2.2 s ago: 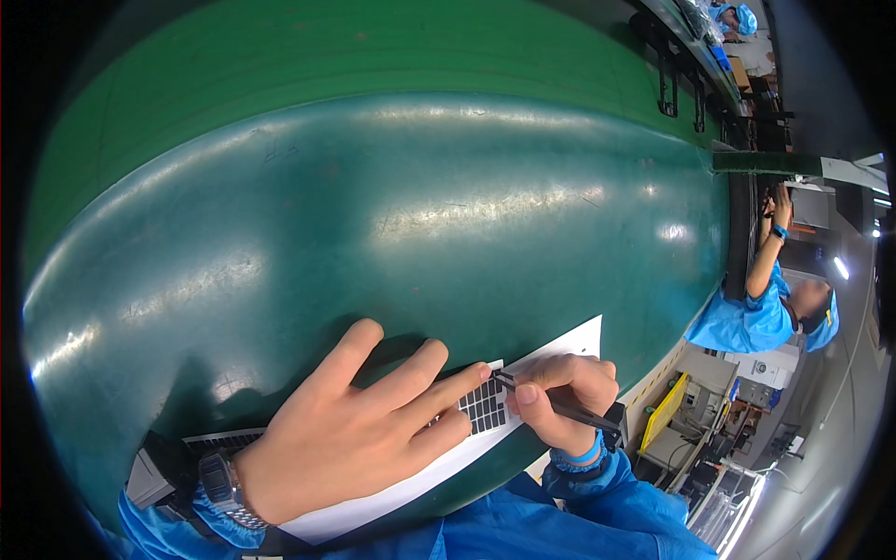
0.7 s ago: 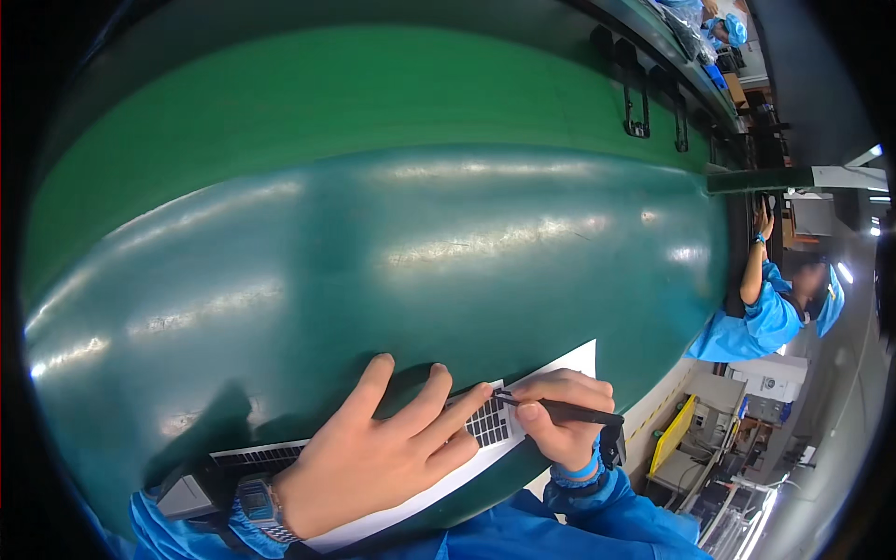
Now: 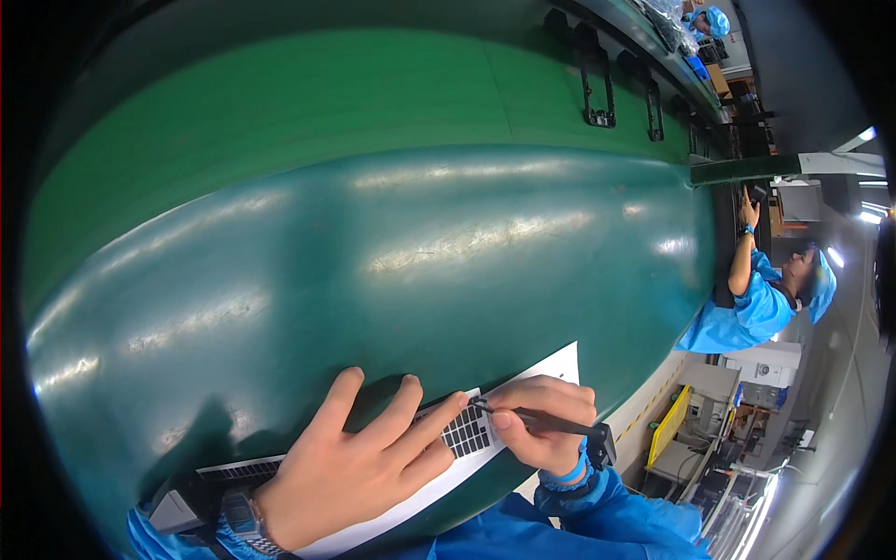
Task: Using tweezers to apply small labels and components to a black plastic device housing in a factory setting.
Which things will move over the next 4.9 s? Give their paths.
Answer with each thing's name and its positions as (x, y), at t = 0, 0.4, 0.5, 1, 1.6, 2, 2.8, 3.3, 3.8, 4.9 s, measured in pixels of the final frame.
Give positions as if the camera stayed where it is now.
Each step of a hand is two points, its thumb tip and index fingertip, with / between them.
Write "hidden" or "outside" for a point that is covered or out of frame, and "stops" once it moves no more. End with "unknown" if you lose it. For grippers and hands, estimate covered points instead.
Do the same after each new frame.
black tweezers: (539, 419) (536, 422) (540, 419) (542, 415) (598, 279) (646, 182) (611, 176) (604, 175) (606, 176) (603, 184)
black plastic device housing: (592, 77) (592, 77) (592, 77) (592, 77) (592, 77) (592, 77) (453, 30) (538, 335) (541, 339) (527, 341)
left hand: (421, 449)/(400, 451) (421, 449)/(398, 452) (419, 450)/(395, 453) (416, 448)/(397, 451) (386, 432)/(398, 399) (452, 374)/(463, 350) (396, 77)/outside (395, 375)/(443, 274) (389, 368)/(438, 294) (391, 388)/(435, 295)
right hand: (492, 412)/(496, 397) (492, 412)/(497, 396) (490, 413)/(494, 398) (495, 413)/(497, 401) (575, 273)/(553, 264) (647, 154)/(626, 144) (619, 148)/(595, 137) (605, 150)/(586, 139) (607, 153)/(587, 143) (599, 159)/(577, 153)

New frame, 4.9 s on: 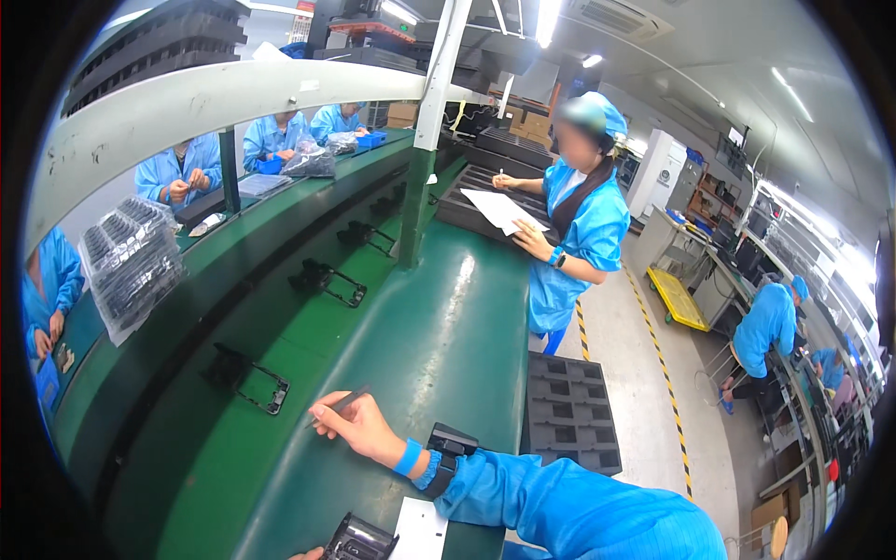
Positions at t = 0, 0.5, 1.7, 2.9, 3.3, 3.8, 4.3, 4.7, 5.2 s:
black tweezers: (336, 407) (336, 425) (363, 521) (357, 480) (364, 449) (331, 461) (325, 462) (350, 438) (361, 435)
black plastic device housing: (357, 542) (360, 550) outside outside (140, 510) hidden hidden hidden hidden
black plastic device housing: (252, 378) (252, 378) (252, 378) (252, 378) (252, 378) (252, 378) (197, 506) (297, 533) (331, 548)
left hand: outside/(322, 552) outside/(324, 556) outside/(337, 552) outside/(336, 556) (171, 534)/(127, 522) (173, 475)/(127, 462) (180, 492)/(141, 465) (312, 559)/(271, 510) outside/(315, 536)
right hand: (314, 408)/(310, 412) (312, 430)/(310, 433) (357, 546)/(350, 533) (348, 492)/(346, 480) (343, 457)/(332, 441) (308, 469)/(295, 457) (304, 466)/(291, 461) (332, 431)/(314, 423) (347, 422)/(325, 427)

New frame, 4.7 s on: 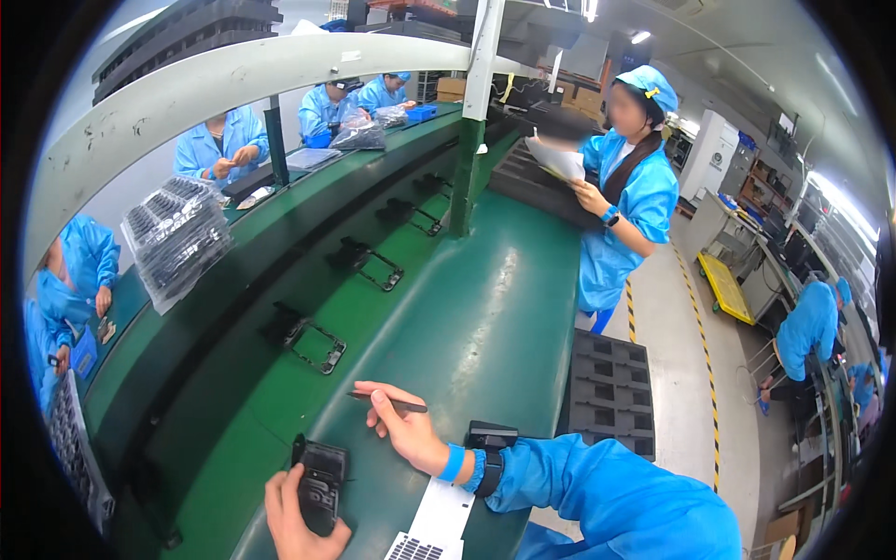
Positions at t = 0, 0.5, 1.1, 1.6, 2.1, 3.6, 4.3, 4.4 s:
black tweezers: (389, 402) (401, 399) (445, 554) (446, 542) (452, 539) (391, 507) (375, 501) (375, 500)
black plastic device housing: (319, 487) (353, 506) (365, 519) (385, 521) (392, 518) (346, 538) (358, 533) (358, 532)
left hand: (334, 521)/(301, 468) (374, 547)/(341, 497) outside outside outside outside/(342, 544) (386, 557)/(330, 521) (387, 557)/(331, 519)
right hand: (372, 394)/(354, 386) (387, 386)/(365, 390) (444, 557)/(436, 559) (437, 557)/(428, 549) (442, 552)/(431, 544) (372, 529)/(366, 515) (368, 523)/(356, 506) (369, 522)/(356, 504)

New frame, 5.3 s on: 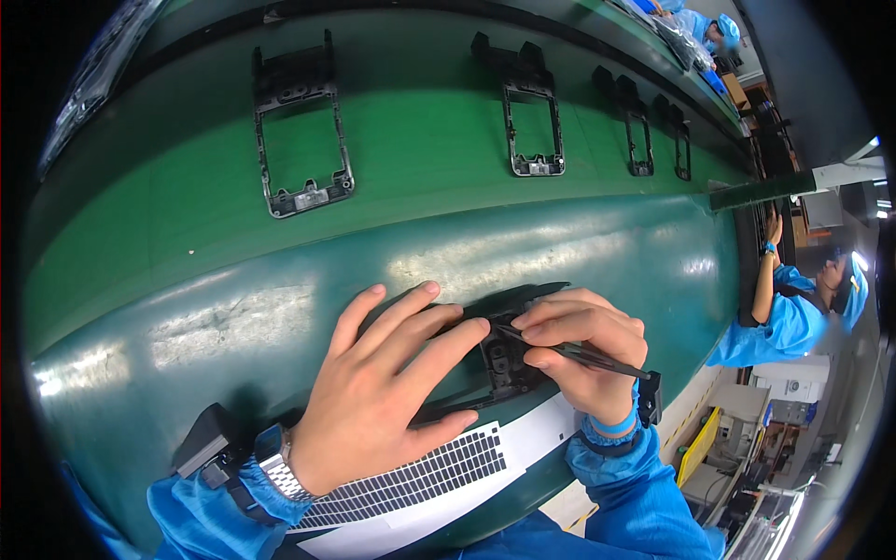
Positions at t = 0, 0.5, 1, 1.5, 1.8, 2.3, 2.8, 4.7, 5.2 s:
black tweezers: (574, 351) (584, 351) (646, 308) (622, 298) (628, 384) (528, 452) (536, 451) (555, 448) (555, 446)
black plastic device housing: (469, 360) (454, 368) (469, 358) (90, 165) (63, 266) stops
black plastic device housing: (301, 130) (301, 130) (301, 130) (301, 130) (171, 120) (436, 372) (457, 370) (467, 365) (468, 367)
left hand: (466, 417)/(473, 328) (445, 419)/(461, 339) (429, 391)/(440, 310) (146, 169)/(101, 140) (197, 197)/(137, 106) (430, 447)/(457, 354) (449, 456)/(468, 344) (464, 454)/(477, 337) (466, 454)/(479, 337)
right hand: (514, 363)/(531, 334) (519, 354)/(534, 329) (636, 295)/(624, 274) (612, 279)/(605, 261) (577, 387)/(580, 367) (483, 456)/(488, 438) (498, 451)/(502, 438) (515, 452)/(521, 433) (515, 449)/(523, 432)

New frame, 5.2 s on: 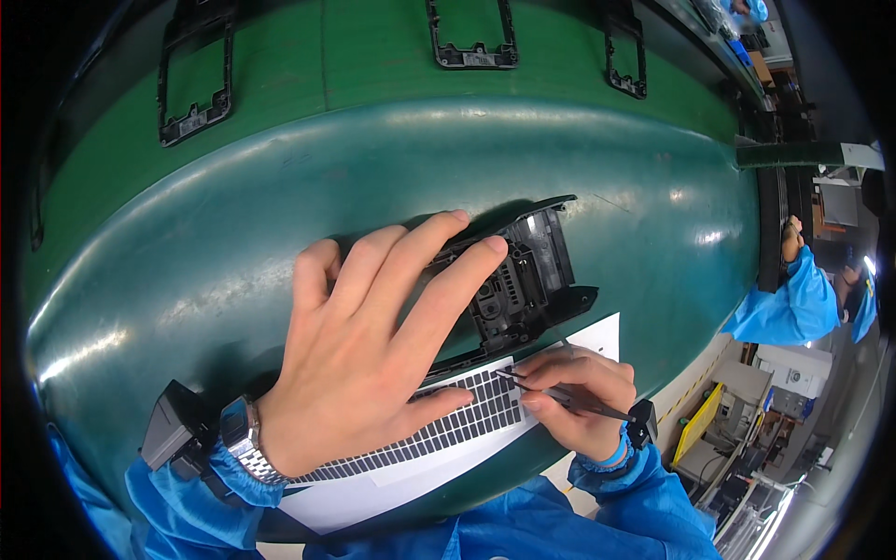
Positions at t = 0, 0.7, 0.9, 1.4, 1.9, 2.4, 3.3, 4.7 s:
black tweezers: (567, 398) (629, 392) (653, 233) (625, 239) (643, 234) (665, 228) (678, 215) (666, 175)
black plastic device housing: (469, 297) (474, 286) (468, 296) (470, 304) (497, 295) (515, 290) (503, 268) (102, 99)
left hand: (461, 400)/(481, 247) (458, 391)/(492, 238) (470, 380)/(471, 215) (478, 375)/(481, 236) (507, 362)/(518, 241) (517, 353)/(528, 242) (504, 339)/(516, 230) (138, 92)/(93, 84)
right hand: (519, 399)/(530, 378) (571, 406)/(582, 374) (567, 264)/(579, 236) (532, 264)/(555, 228) (562, 252)/(581, 224) (609, 240)/(624, 209) (680, 211)/(663, 197) (670, 162)/(652, 151)

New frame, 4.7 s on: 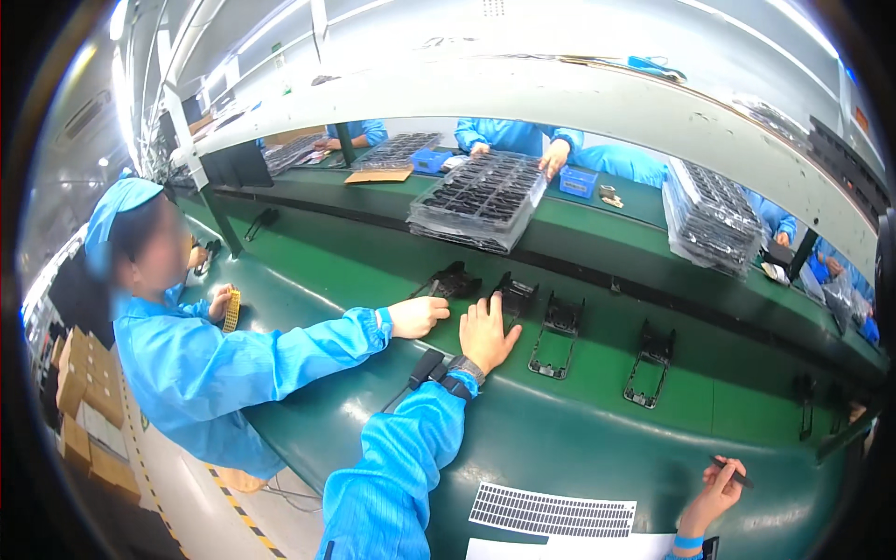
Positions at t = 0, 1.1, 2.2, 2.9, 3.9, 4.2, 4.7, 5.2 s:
black tweezers: (731, 472) (724, 482) (723, 482) (702, 506) (649, 527) stops
black plastic device housing: (504, 311) (489, 300) hidden hidden hidden hidden hidden hidden
black plastic device housing: (442, 290) (437, 423) (449, 424) stops
black plastic device housing: (557, 336) (557, 336) (651, 456) (687, 451) stops
black plastic device housing: (650, 364) (650, 364) (650, 364) (602, 363) (632, 446) (621, 455) (590, 489) (583, 499)
left hand: (515, 323)/(495, 289) (478, 442)/(457, 374) (646, 476)/(685, 434) (570, 348)/(576, 309) (598, 446)/(624, 457) (590, 490)/(610, 487) (576, 532)/(584, 528) (574, 535)/(582, 531)
right hand: (733, 464)/(728, 459) (726, 477)/(723, 470) (722, 476)/(720, 470) (681, 503)/(694, 486) (620, 529)/(628, 514) (620, 525)/(633, 511) stops

